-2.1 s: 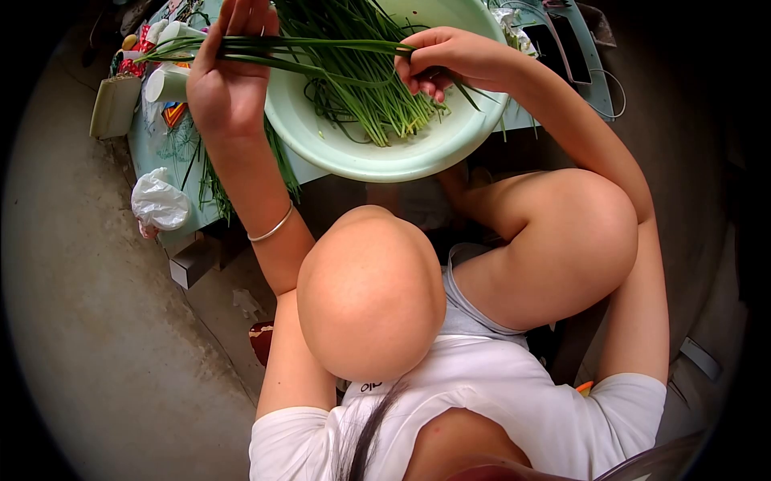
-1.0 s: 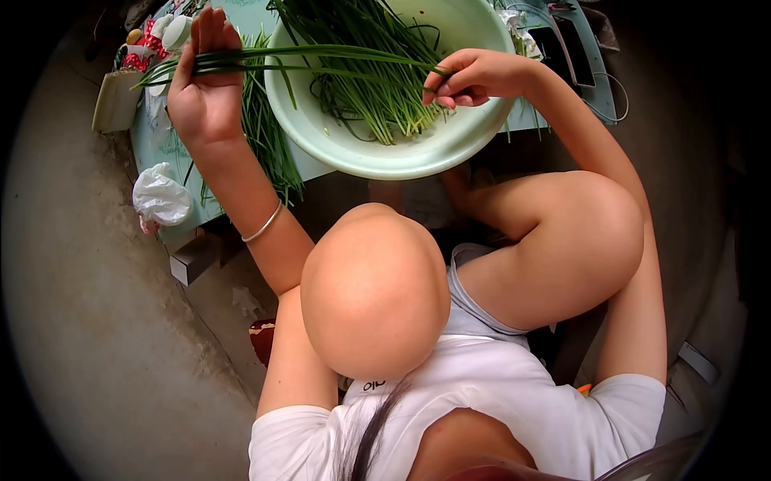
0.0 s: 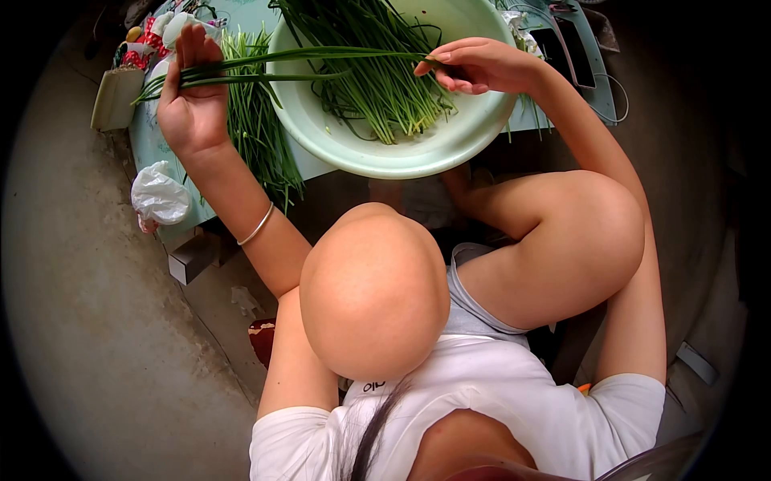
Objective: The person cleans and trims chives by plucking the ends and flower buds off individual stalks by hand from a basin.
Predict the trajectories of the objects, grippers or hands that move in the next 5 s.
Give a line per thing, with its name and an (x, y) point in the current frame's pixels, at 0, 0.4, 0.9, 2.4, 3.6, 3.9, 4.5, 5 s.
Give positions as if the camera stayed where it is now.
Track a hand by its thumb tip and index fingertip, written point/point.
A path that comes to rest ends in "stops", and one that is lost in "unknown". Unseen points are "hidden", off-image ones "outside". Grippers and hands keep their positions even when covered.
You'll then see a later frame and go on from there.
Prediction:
small bunch of chive leaves: (272, 61) (270, 61) (267, 66) (233, 118) hidden hidden hidden hidden
left hand: (172, 67)/(181, 36) (174, 65)/(184, 34) (167, 74)/(176, 43) (222, 96)/(207, 96) (309, 67)/(302, 40) (338, 74)/(332, 48) (353, 90)/(350, 68) (352, 94)/(353, 78)
right hand: (441, 58)/(422, 77) (449, 61)/(426, 72) (446, 68)/(423, 78) (576, 37)/(581, 34) (560, 48)/(589, 43) (555, 49)/(583, 44) (550, 48)/(580, 41) (468, 51)/(464, 50)

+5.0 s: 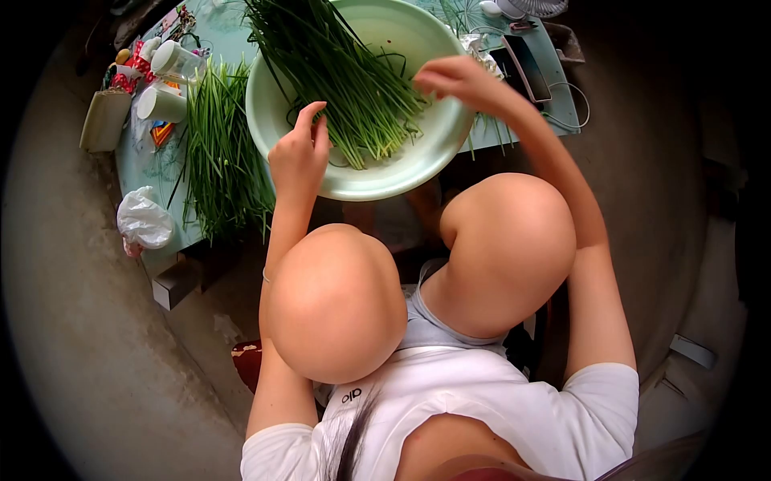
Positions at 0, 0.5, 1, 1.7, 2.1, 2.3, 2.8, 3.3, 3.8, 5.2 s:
chive stalk with flower bud: hidden hidden (397, 60) (394, 71) (387, 78) (370, 78) (352, 90) (350, 93) (349, 99) (367, 100)
left hand: (323, 123)/(323, 108) (339, 114)/(340, 98) (351, 101)/(352, 88) (332, 90)/(326, 88) (358, 97)/(357, 87) (337, 96)/(336, 89) (350, 104)/(345, 97) (345, 104)/(344, 94) (343, 111)/(342, 96) (343, 121)/(339, 113)
right hand: (427, 78)/(423, 76) (388, 102)/(390, 102) (405, 51)/(386, 56) (422, 65)/(394, 64) (393, 88)/(378, 101) (397, 82)/(392, 76) (373, 96)/(359, 84) (372, 99)/(356, 85) (371, 105)/(356, 92) (400, 105)/(383, 94)

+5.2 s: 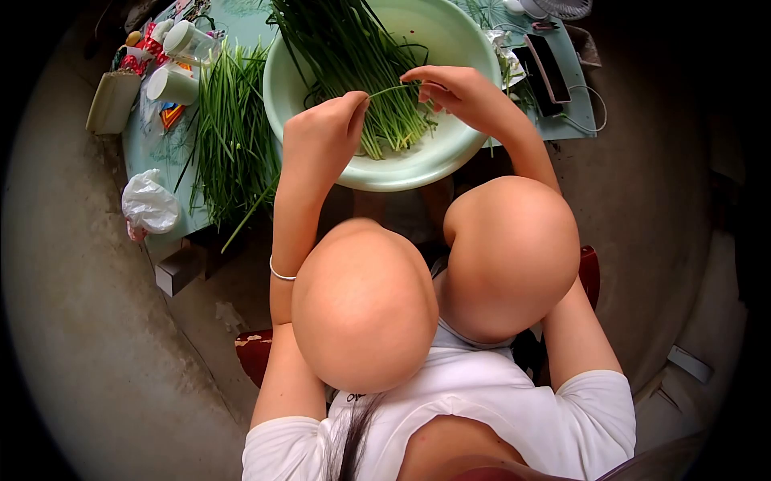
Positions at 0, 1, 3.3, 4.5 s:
chive stalk with flower bud: (393, 88) (400, 95) (604, 64) (364, 8)
left hand: (368, 107)/(364, 99) (376, 108)/(371, 107) outside (373, 9)/(385, 10)
right hand: (426, 94)/(410, 83) (429, 89)/(413, 85) (599, 66)/(585, 49) (422, 36)/(411, 31)

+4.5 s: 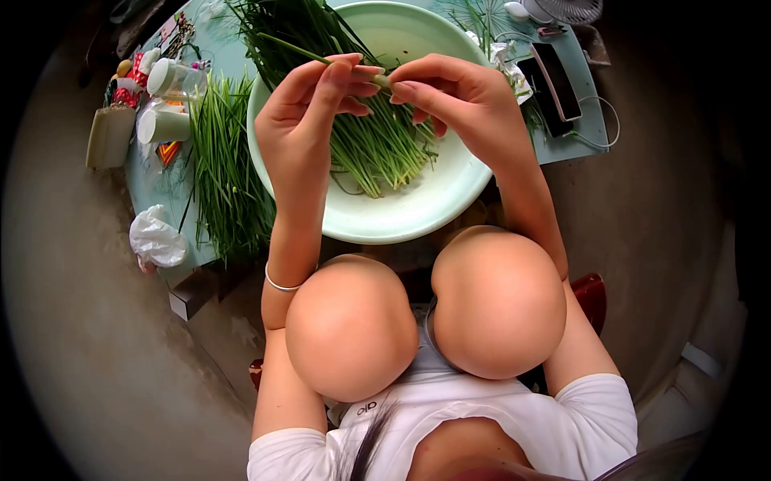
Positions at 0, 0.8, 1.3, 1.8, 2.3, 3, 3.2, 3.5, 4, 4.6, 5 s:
chive stalk with flower bud: (328, 61) (289, 91) (335, 97) (319, 86) (305, 81) (325, 86) (335, 91) (337, 96) (334, 86) (374, 100) (372, 98)
left hand: (337, 66)/(354, 59) (300, 97)/(314, 81) (349, 114)/(355, 100) (343, 104)/(358, 93) (319, 85)/(330, 79) (344, 92)/(347, 87) (356, 94)/(353, 89) (360, 98)/(356, 89) (342, 89)/(356, 85) (352, 93)/(367, 83) (361, 96)/(372, 89)
right hand: (402, 90)/(390, 80) (379, 127)/(371, 107) (402, 150)/(389, 133) (418, 152)/(396, 135) (362, 113)/(352, 109) (385, 104)/(374, 102) (388, 101)/(377, 101) (389, 102)/(381, 102) (389, 111)/(380, 110) stops

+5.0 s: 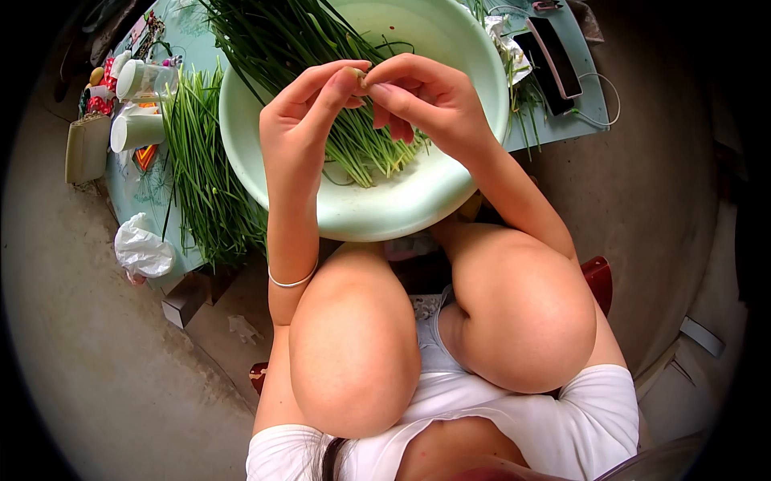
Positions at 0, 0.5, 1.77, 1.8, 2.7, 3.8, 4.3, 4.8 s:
chive stalk with flower bud: (359, 76) (344, 72) (359, 87) (358, 85) (367, 89) (372, 76) stops
left hand: (345, 74)/(358, 66) (309, 63)/(335, 58) (338, 68)/(359, 63) (340, 70)/(360, 64) (354, 76)/(365, 67) stops

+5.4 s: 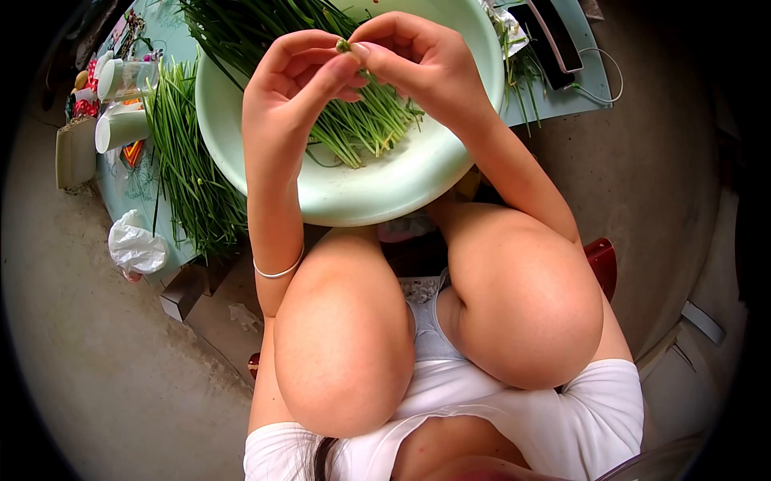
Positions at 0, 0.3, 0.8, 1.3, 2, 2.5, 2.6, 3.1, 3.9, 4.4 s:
chive stalk with flower bud: (345, 48) (343, 48) (340, 45) (331, 47) (322, 62) (347, 57) (357, 56) (349, 48) (338, 57) (144, 141)
left hand: (339, 55)/(339, 42) (339, 59)/(335, 47) (328, 52)/(339, 41) (309, 50)/(334, 37) (296, 48)/(330, 32) (327, 53)/(349, 37) (338, 59)/(354, 38) (338, 61)/(349, 39) (327, 60)/(349, 38) (135, 157)/(161, 114)
right hand: (359, 50)/(351, 46) (360, 52)/(350, 47) (361, 51)/(349, 45) (363, 49)/(349, 43) (360, 46)/(346, 49) (363, 44)/(350, 46) (363, 45)/(352, 47) (365, 48)/(353, 47) (376, 38)/(368, 44) outside/(549, 18)

